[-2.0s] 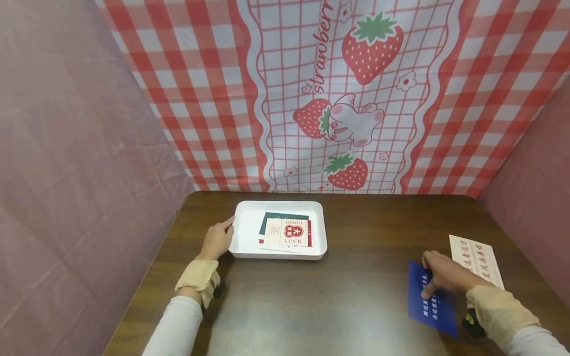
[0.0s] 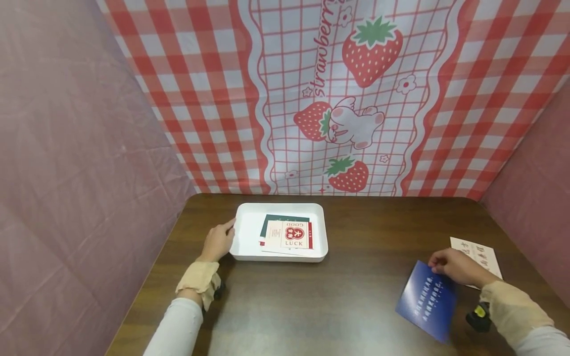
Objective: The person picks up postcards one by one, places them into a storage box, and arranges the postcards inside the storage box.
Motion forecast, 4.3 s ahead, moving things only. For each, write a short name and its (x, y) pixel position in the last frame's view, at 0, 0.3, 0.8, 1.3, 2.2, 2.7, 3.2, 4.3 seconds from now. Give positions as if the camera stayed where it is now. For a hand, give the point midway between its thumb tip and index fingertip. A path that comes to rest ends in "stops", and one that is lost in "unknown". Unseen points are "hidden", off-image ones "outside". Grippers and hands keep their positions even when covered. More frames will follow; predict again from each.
blue postcard with white text: (427, 302) (425, 295) (417, 287) (415, 283) (408, 271) (405, 260) (395, 245) (382, 230)
right hand: (434, 269) (435, 266) (433, 260) (431, 258) (428, 250) (426, 240) (420, 232) (412, 221)

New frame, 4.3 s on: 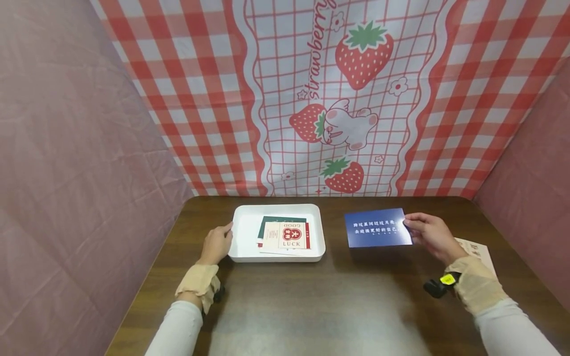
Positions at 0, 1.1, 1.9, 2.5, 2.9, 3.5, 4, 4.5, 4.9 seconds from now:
blue postcard with white text: (378, 228) (364, 221) (344, 216) (329, 218) (317, 220) (307, 227) (297, 230) (290, 231) (283, 234)
right hand: (407, 219) (392, 214) (374, 210) (357, 212) (344, 214) (334, 222) (323, 223) (321, 225) (318, 224)

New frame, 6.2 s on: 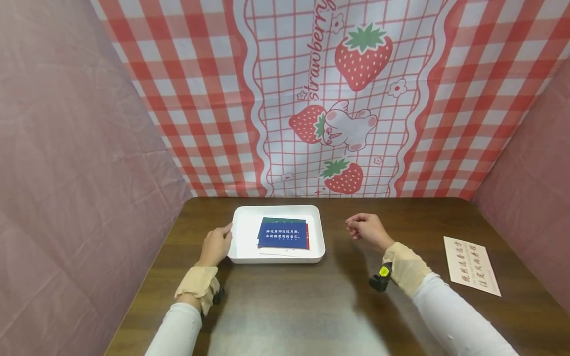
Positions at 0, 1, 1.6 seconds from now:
right hand: (352, 223) (378, 224) (390, 231)

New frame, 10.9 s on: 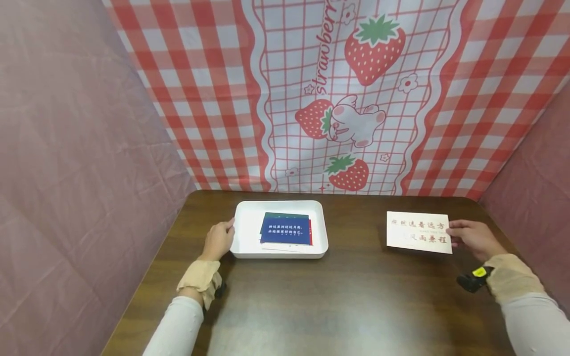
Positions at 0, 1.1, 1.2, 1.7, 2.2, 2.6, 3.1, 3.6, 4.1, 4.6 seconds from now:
cream postcard with red calligraphy: (419, 232) (396, 220) (394, 219) (386, 215) (380, 214) (381, 212) (376, 212) (364, 210) (350, 209) (334, 211)
right hand: (445, 228) (426, 215) (424, 215) (416, 210) (409, 209) (410, 206) (405, 206) (393, 204) (377, 203) (361, 207)

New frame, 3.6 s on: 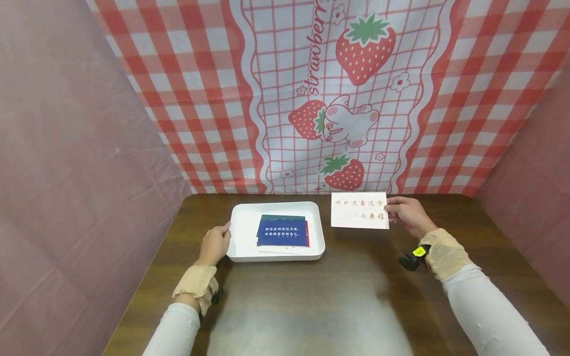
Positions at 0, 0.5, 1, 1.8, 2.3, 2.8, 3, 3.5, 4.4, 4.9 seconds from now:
cream postcard with red calligraphy: (360, 210) (346, 209) (330, 212) (310, 217) (298, 223) (291, 230) (290, 231) (284, 231) stops
right hand: (389, 203) (372, 203) (357, 207) (337, 210) (327, 214) (318, 219) (316, 220) (314, 223) (319, 215) (331, 208)

